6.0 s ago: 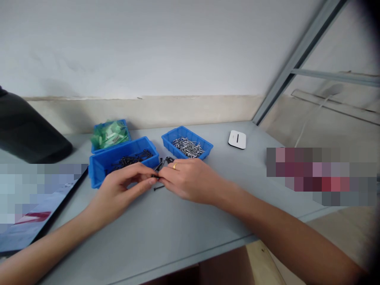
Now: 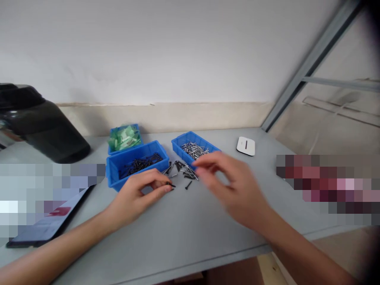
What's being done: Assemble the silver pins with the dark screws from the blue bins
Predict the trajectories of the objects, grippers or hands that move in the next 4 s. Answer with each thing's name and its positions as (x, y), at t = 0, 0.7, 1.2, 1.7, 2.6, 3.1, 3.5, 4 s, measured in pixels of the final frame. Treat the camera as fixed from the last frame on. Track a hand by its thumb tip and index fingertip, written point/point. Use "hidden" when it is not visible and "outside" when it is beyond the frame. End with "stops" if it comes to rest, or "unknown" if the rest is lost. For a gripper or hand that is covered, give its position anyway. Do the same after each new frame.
black screw: (188, 185) (188, 185) (188, 185) (188, 185) (188, 185) (188, 185) (188, 185) (179, 185)
left hand: (168, 187)/(170, 189) (169, 185)/(168, 189) (167, 181)/(168, 185) (166, 181)/(166, 186) (140, 159)/(139, 156) (137, 159)/(138, 156) (164, 191)/(171, 186) (170, 192)/(169, 189)
right hand: (188, 176)/(182, 168) (169, 185)/(162, 183) (173, 179)/(176, 183) (169, 188)/(166, 183) (171, 192)/(174, 191) (173, 192)/(174, 192) (176, 184)/(176, 187) (175, 184)/(175, 183)

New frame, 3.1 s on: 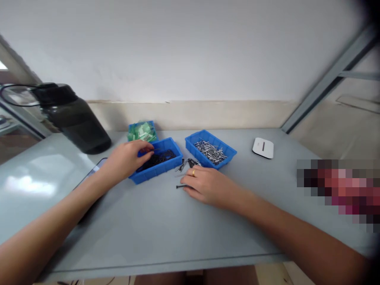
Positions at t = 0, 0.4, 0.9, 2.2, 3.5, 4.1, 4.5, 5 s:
black screw: (181, 186) (181, 186) (180, 181) (179, 174) hidden hidden (180, 173) (180, 172)
left hand: (150, 153)/(151, 151) (176, 186)/(183, 181) (181, 187)/(180, 185) (175, 172)/(175, 171) (180, 178)/(177, 184) (180, 180)/(176, 187) (179, 176)/(178, 177) (180, 175)/(178, 174)
right hand: (183, 187)/(185, 188) (187, 180)/(186, 182) (186, 179)/(186, 179) (182, 181)/(179, 177) (184, 179)/(182, 176) (187, 173)/(183, 169) (185, 173)/(187, 173) (184, 175)/(187, 174)

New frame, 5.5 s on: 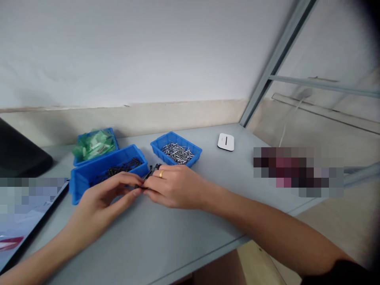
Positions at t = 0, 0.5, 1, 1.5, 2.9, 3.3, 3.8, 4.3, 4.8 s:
left hand: (139, 190)/(141, 187) (142, 191)/(144, 193) (142, 190)/(141, 194) (143, 199)/(147, 201) (143, 199)/(140, 207) (134, 190)/(135, 192) (134, 189)/(136, 188) (122, 173)/(121, 169) (131, 194)/(138, 185)
right hand: (143, 193)/(151, 188) (152, 185)/(138, 186) (145, 189)/(145, 187) (145, 191)/(131, 184) (146, 194)/(151, 194) (147, 189)/(155, 190) (147, 187)/(154, 186) (150, 181)/(151, 177) (160, 188)/(156, 189)

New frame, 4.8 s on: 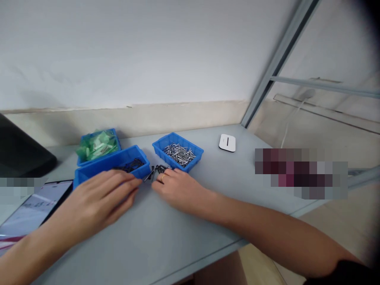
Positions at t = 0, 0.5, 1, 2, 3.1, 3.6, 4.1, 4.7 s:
silver pin: hidden (144, 190) (144, 187) (144, 180) (144, 187) (138, 186) stops
left hand: (134, 194)/(141, 185) (146, 194)/(145, 193) (145, 190)/(146, 193) (138, 185)/(136, 188) (144, 190)/(144, 191) (142, 189)/(143, 190) (143, 189)/(142, 189) (141, 186)/(140, 186)
right hand: (162, 188)/(158, 189) (157, 187)/(154, 190) (158, 184)/(151, 189) (154, 181)/(156, 182) (153, 183)/(150, 184) (149, 189)/(158, 190) (149, 186)/(152, 184) (155, 180)/(157, 185)

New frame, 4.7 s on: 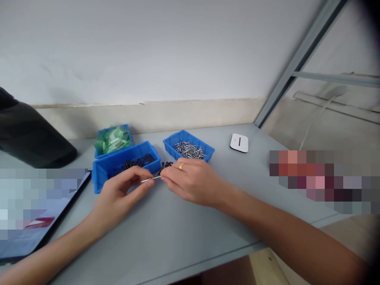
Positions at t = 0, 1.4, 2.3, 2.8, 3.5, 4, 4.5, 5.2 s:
left hand: (153, 181)/(151, 181) (152, 183)/(153, 184) (154, 182)/(154, 184) (151, 179)/(152, 184) (151, 177)/(148, 187) (151, 178)/(149, 188) (160, 191)/(162, 197) (161, 194)/(163, 197)
right hand: (167, 176)/(168, 181) (164, 180)/(168, 184) (165, 177)/(164, 178) (167, 176)/(171, 180) (168, 172)/(168, 174) (162, 187)/(169, 184) (183, 152)/(188, 152) (181, 186)/(177, 191)

